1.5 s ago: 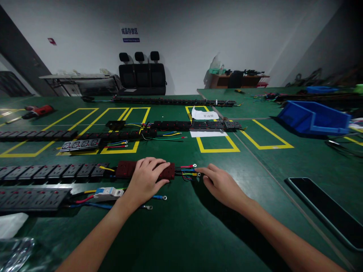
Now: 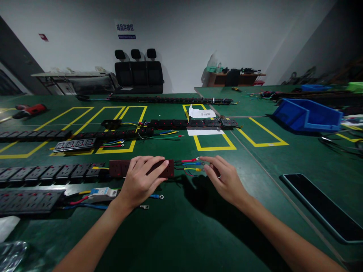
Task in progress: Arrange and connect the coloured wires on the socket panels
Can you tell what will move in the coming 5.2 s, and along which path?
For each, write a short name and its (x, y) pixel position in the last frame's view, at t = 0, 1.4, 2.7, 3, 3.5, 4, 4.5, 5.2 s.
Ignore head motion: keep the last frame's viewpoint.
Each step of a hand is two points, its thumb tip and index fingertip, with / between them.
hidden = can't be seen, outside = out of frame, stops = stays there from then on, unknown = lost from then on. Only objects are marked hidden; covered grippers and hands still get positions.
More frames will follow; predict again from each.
right hand: (206, 166)/(199, 160) (205, 165)/(200, 171) (205, 168)/(203, 163) (204, 168)/(204, 165) (204, 167)/(205, 169) (203, 168)/(204, 173) stops

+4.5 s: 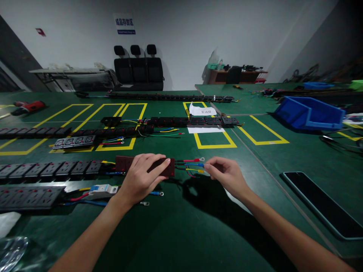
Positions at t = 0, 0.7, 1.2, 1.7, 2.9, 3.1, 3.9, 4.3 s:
right hand: (203, 166)/(204, 171) (203, 167)/(206, 172) (205, 166)/(206, 172) (203, 167)/(205, 173) (204, 166)/(204, 172) (205, 163)/(203, 165) (203, 165)/(200, 162) (202, 168)/(200, 165)

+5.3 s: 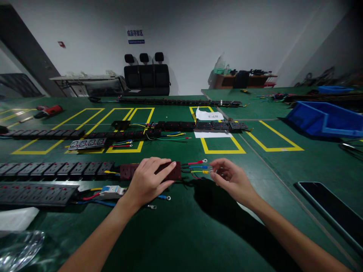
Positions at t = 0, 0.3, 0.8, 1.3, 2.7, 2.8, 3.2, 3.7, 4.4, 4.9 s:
right hand: (210, 173)/(209, 167) (210, 174)/(210, 170) (212, 175)/(211, 176) (209, 174)/(210, 165) (209, 172)/(210, 172) (209, 171)/(211, 174) (208, 171)/(210, 177) (208, 175)/(207, 170) (209, 176)/(207, 173) (209, 176)/(207, 174)

